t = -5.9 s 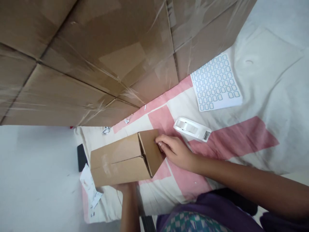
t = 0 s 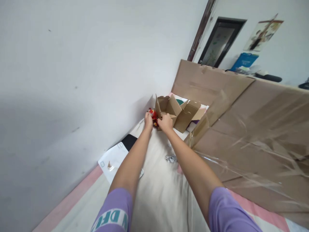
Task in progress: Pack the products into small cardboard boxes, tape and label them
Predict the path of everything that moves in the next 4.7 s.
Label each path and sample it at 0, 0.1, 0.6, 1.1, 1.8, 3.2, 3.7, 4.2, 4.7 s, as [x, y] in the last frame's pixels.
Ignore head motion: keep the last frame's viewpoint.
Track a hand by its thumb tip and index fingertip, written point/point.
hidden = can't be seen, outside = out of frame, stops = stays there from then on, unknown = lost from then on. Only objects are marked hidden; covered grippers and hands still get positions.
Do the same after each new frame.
small cardboard box with flaps: [167, 110] [166, 110] [171, 178] outside outside outside hidden hidden hidden
left hand: [153, 111]/[153, 112] [156, 116]/[155, 114] outside outside unknown
right hand: [158, 120]/[158, 119] [158, 121]/[157, 122] outside unknown

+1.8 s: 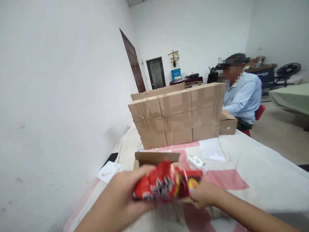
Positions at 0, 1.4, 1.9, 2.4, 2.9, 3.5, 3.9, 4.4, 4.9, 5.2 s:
small cardboard box with flaps: [157, 161] [147, 195] [150, 198] [151, 194] [155, 189] [152, 186] [155, 182] [160, 180] [167, 178] [168, 179]
red snack packet: [167, 183] [147, 173] [150, 165] [151, 173] [161, 186] [163, 147] stops
left hand: [160, 201]/[162, 184] [146, 180]/[150, 167] [147, 176]/[150, 164] [149, 183]/[154, 173] [158, 196]/[156, 190] [130, 206]/[137, 190] [135, 189]/[132, 161] [136, 183]/[140, 162] [164, 194]/[162, 172] [164, 194]/[162, 173]
right hand: [190, 201]/[167, 181] [172, 219]/[162, 201] [169, 207]/[168, 188] [172, 203]/[172, 191] [174, 189]/[172, 183] [168, 202]/[165, 187] [170, 176]/[172, 155] [175, 181]/[174, 156] [183, 177]/[178, 167] [184, 177]/[178, 169]

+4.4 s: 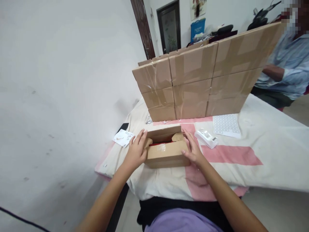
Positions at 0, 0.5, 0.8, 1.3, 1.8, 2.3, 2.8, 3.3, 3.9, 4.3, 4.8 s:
small cardboard box with flaps: [166, 149] [173, 148] [174, 148] [174, 140] [174, 126] [166, 123] stops
left hand: [143, 149]/[147, 131] [168, 160]/[168, 142] [168, 160]/[168, 143] [174, 147]/[173, 136] [175, 130]/[173, 123] [202, 139]/[206, 136] [213, 142]/[208, 131] [212, 140]/[207, 128] stops
right hand: [181, 151]/[182, 129] [190, 149]/[185, 140] [190, 148]/[185, 141] [195, 139]/[191, 130] [214, 127]/[213, 137] [217, 128]/[212, 136] [214, 128]/[210, 136] [211, 131]/[209, 138] [225, 129]/[223, 134] [213, 130]/[210, 136] [212, 137]/[213, 137]

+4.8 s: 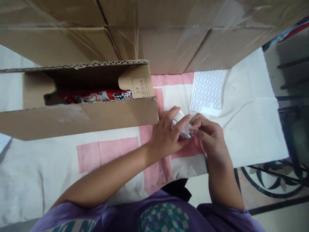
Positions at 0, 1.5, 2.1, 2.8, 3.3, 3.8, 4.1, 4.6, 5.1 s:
left hand: [192, 134]/[190, 117] [188, 136]/[184, 112] [187, 134]/[183, 111] [187, 135]/[192, 117] [187, 138]/[193, 132] [194, 143]/[192, 129] [193, 137]/[185, 112] [193, 129]/[180, 105] [193, 133]/[183, 107]
right hand: [192, 129]/[194, 133] [193, 134]/[203, 144] [193, 136]/[201, 145] [192, 135]/[202, 142] [192, 134]/[201, 142] [192, 133]/[201, 142] [193, 134]/[201, 142] [195, 135]/[202, 143] [198, 136]/[203, 146]

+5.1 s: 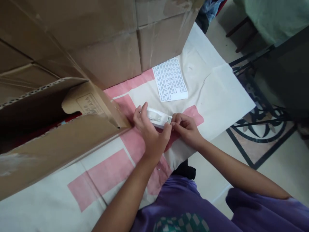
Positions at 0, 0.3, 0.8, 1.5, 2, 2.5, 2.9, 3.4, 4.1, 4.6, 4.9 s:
white tape dispenser: [158, 118] [158, 116] [157, 117] [151, 119] [152, 120] [155, 124] [157, 124] [160, 124] [161, 123] stops
left hand: [168, 122]/[148, 103] [168, 119]/[146, 102] [167, 122]/[143, 103] [148, 117]/[135, 106] [149, 121]/[137, 108] [149, 119]/[140, 108] [157, 117]/[149, 112] [167, 118]/[142, 104] [168, 118]/[146, 104] [169, 118]/[148, 107] [169, 119]/[147, 107]
right hand: [171, 122]/[181, 129] [172, 121]/[181, 127] [171, 121]/[181, 127] [167, 124]/[177, 129] [165, 125]/[174, 128] [165, 125]/[173, 128] [165, 125]/[174, 126] [166, 126]/[177, 125] [166, 125]/[177, 125] [165, 126]/[177, 127] [164, 127]/[176, 128]

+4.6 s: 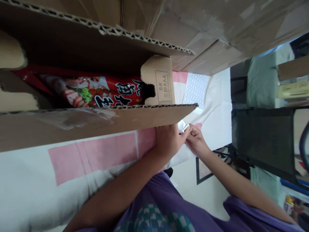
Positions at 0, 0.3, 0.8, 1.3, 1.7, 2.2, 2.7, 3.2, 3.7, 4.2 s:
small cardboard box with flaps: [92, 87] [92, 87] [92, 87] [92, 87] [92, 87] [92, 87] [92, 87] [93, 94] [108, 92] [114, 91]
white tape dispenser: [183, 127] [183, 126] [182, 126] [181, 128] [188, 134] [210, 154] stops
left hand: [188, 126]/[180, 109] [187, 127]/[178, 109] [186, 128]/[177, 108] [190, 133]/[188, 128] unknown
right hand: [184, 132]/[189, 137] [184, 133]/[189, 137] [183, 134]/[189, 138] [189, 141]/[186, 146] unknown

